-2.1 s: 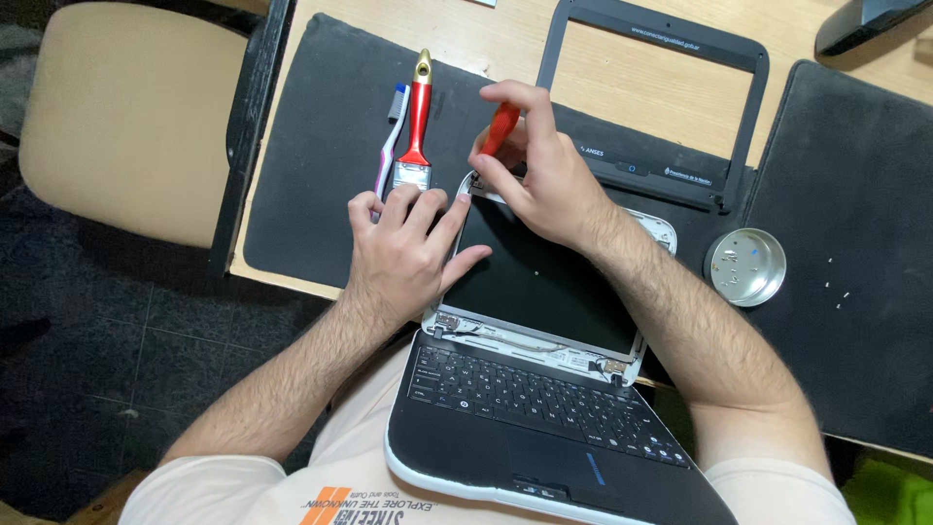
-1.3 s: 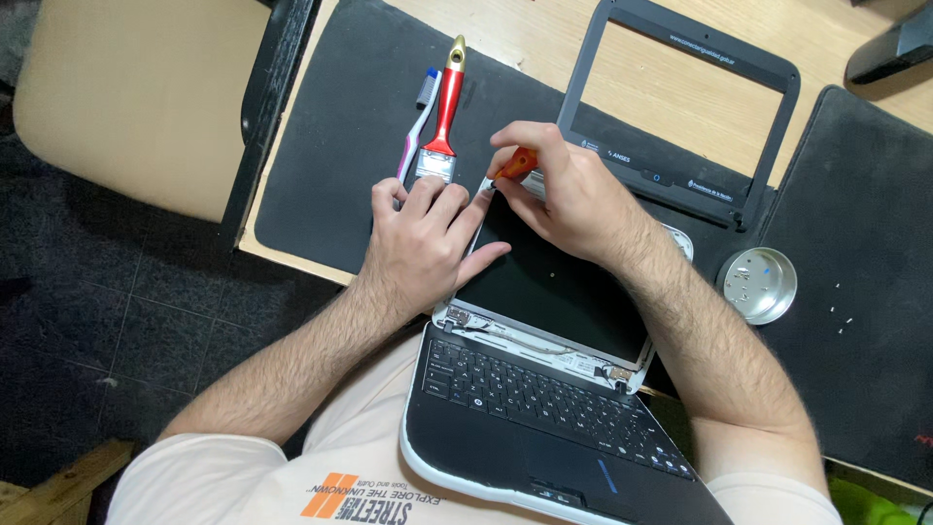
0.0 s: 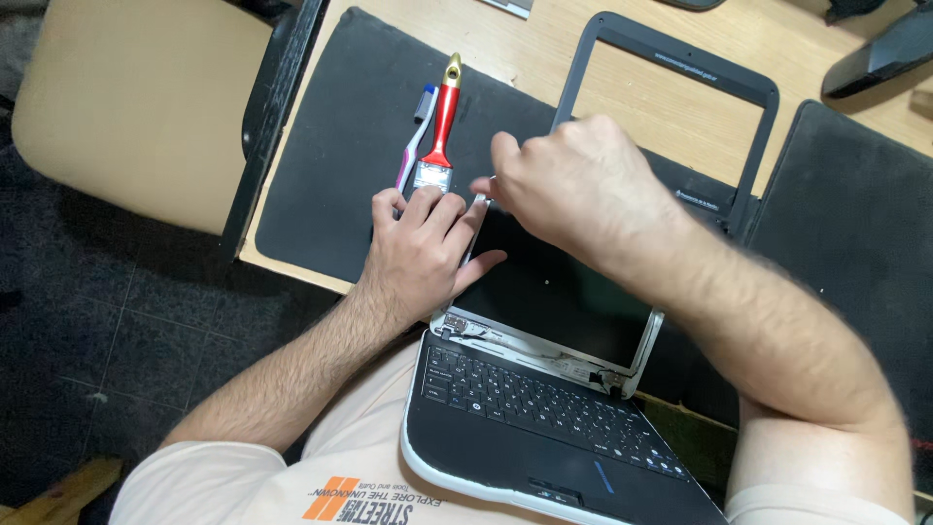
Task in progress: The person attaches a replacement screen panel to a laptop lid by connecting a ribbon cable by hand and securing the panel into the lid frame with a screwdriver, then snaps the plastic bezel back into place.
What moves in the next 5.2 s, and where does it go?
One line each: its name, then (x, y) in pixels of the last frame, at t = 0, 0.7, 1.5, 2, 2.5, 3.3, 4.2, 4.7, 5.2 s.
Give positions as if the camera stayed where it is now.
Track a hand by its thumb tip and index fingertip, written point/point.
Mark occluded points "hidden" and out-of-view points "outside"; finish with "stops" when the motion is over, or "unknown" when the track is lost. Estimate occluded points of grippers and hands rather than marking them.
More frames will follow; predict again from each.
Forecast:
orange-red screwdriver: hidden hidden hidden hidden hidden (621, 265) (679, 296) (718, 338) (721, 334)
tiny silver screw: (547, 283) (547, 283) (547, 283) (547, 283) (547, 283) (547, 283) (594, 308) (641, 324) (660, 320)
left hand: (503, 249)/(474, 209) (502, 251)/(478, 206) (500, 253)/(480, 211) (500, 252)/(481, 209) (501, 251)/(481, 207) (503, 252)/(484, 207) (560, 292)/(563, 276) (654, 338)/(683, 317) (665, 321)/(679, 317)
right hand: (478, 182)/(531, 171) (473, 180)/(534, 183) (488, 180)/(506, 168) (497, 187)/(498, 171) (500, 192)/(503, 175) (593, 270)/(614, 250) (663, 296)/(689, 279) (716, 335)/(744, 330) (719, 328)/(745, 326)

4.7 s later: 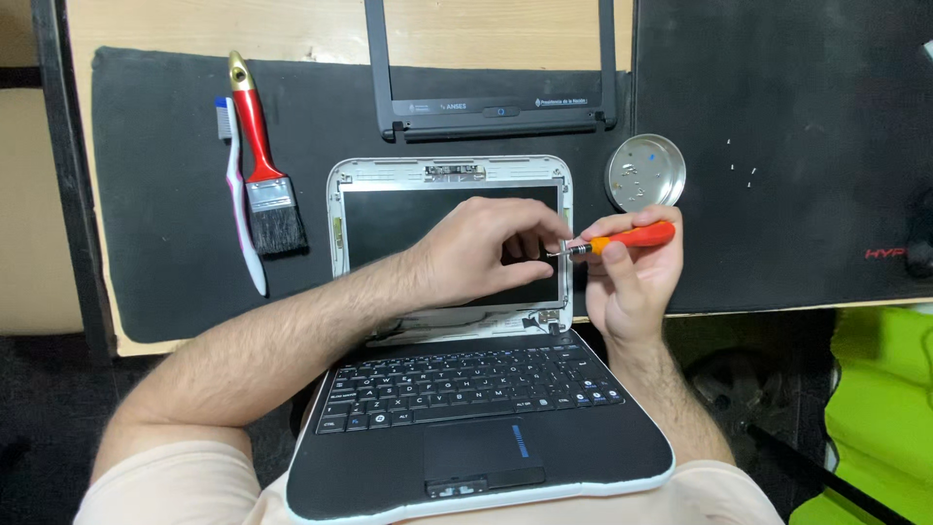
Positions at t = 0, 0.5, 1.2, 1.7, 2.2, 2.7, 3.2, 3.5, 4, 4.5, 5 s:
orange-red screwdriver: (621, 241) (622, 235) (624, 248) (645, 283) (636, 288) (632, 290) (592, 300) stops
left hand: (549, 270)/(566, 238) (549, 250)/(559, 241) (550, 252)/(547, 242) (547, 303)/(555, 290) (547, 298)/(549, 289) (554, 297)/(556, 293) (555, 301)/(555, 298) (548, 290)/(555, 299) (541, 294)/(557, 299) stops
right hand: (614, 240)/(645, 221) (615, 231)/(646, 217) (611, 243)/(656, 234) (616, 283)/(664, 267) (604, 287)/(646, 276) (600, 288)/(640, 278) (601, 312)/(596, 303) (584, 306)/(628, 312) (606, 304)/(631, 302) (603, 303)/(635, 311) (600, 314)/(603, 316)

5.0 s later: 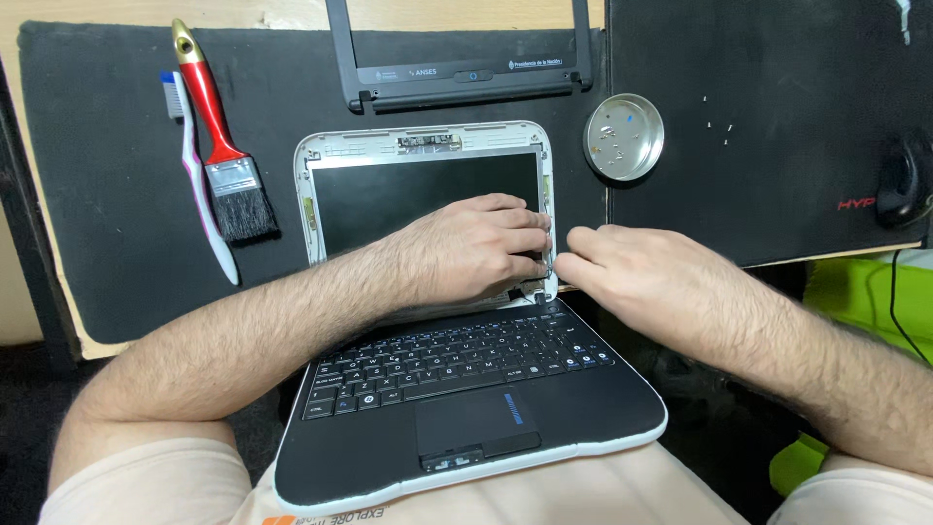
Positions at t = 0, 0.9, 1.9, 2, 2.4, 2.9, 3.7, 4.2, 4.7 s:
orange-red screwdriver: (572, 269) (566, 268) (559, 268) (559, 268) (558, 269) (559, 270) (561, 269) (563, 270) (696, 191)
black plastic screen bezel: (461, 26) (461, 26) (461, 26) (461, 26) (461, 26) (461, 26) (461, 26) (461, 26) outside
left hand: (521, 268)/(541, 266) (521, 269)/(539, 268) (519, 280)/(542, 271) (522, 278)/(546, 269) (521, 282)/(541, 270) (516, 277)/(537, 270) (518, 273)/(535, 269) (520, 276)/(538, 272) (440, 123)/(454, 94)
right hand: (585, 282)/(588, 283) (569, 274)/(563, 261) (609, 270)/(601, 283) (560, 270)/(605, 280) (568, 282)/(600, 287) (578, 283)/(587, 276) (583, 276)/(582, 269) (582, 280)/(583, 268) (701, 195)/(698, 185)

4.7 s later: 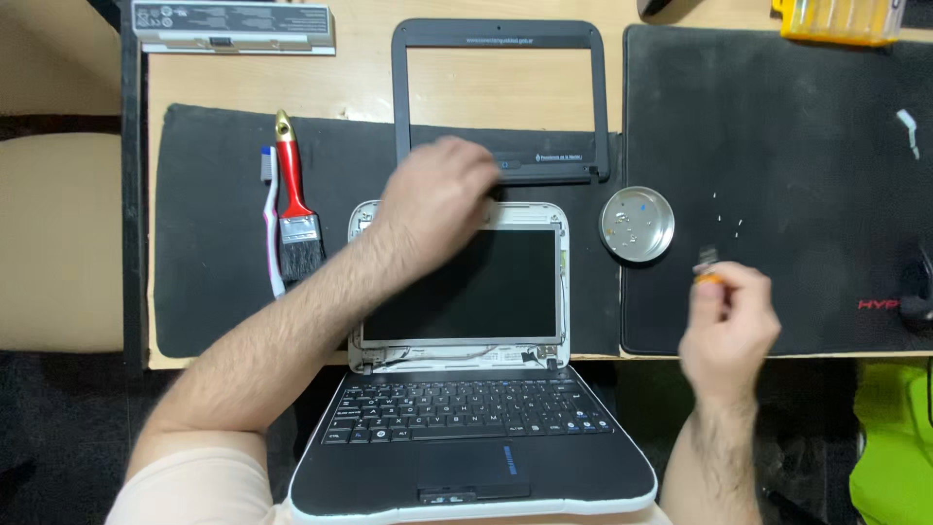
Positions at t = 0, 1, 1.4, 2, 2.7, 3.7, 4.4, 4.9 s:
orange-red screwdriver: (709, 276) (721, 254) stops
small black and white laptop: (462, 372) (462, 372) (462, 372) (462, 372) (462, 372) (464, 373) (472, 345) (469, 332)
black plastic screen bezel: (500, 102) (495, 213) (481, 243) (427, 280) (436, 283) (449, 297) (464, 267) (464, 255)
left hand: (478, 198)/(492, 176) (437, 308)/(447, 276) (352, 302)/(343, 267) (345, 348)/(345, 333) (354, 355)/(348, 342) (344, 358)/(351, 326) (360, 327)/(377, 309) (385, 331)/(362, 285)
right hand: (711, 279)/(710, 270) (605, 272)/(610, 232) (593, 301)/(601, 262) (559, 319)/(576, 275) (560, 326)/(583, 286) (566, 348)/(577, 305) (586, 328)/(597, 280) (552, 327)/(581, 263)

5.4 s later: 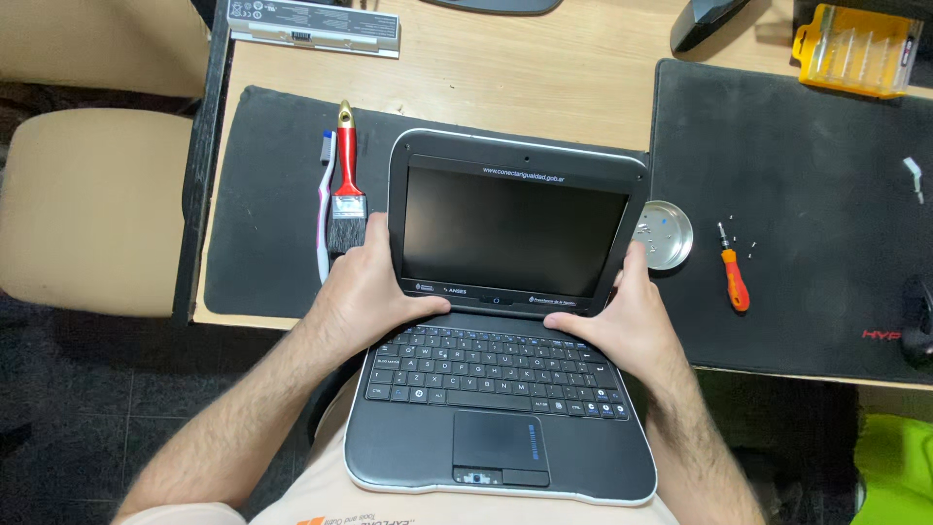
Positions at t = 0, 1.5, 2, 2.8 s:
left hand: (449, 309)/(395, 233) (392, 295)/(414, 247) (384, 271)/(400, 249) (398, 205)/(420, 186)
right hand: (558, 327)/(615, 267) (600, 308)/(595, 279) (601, 272)/(597, 246) (630, 221)/(625, 196)

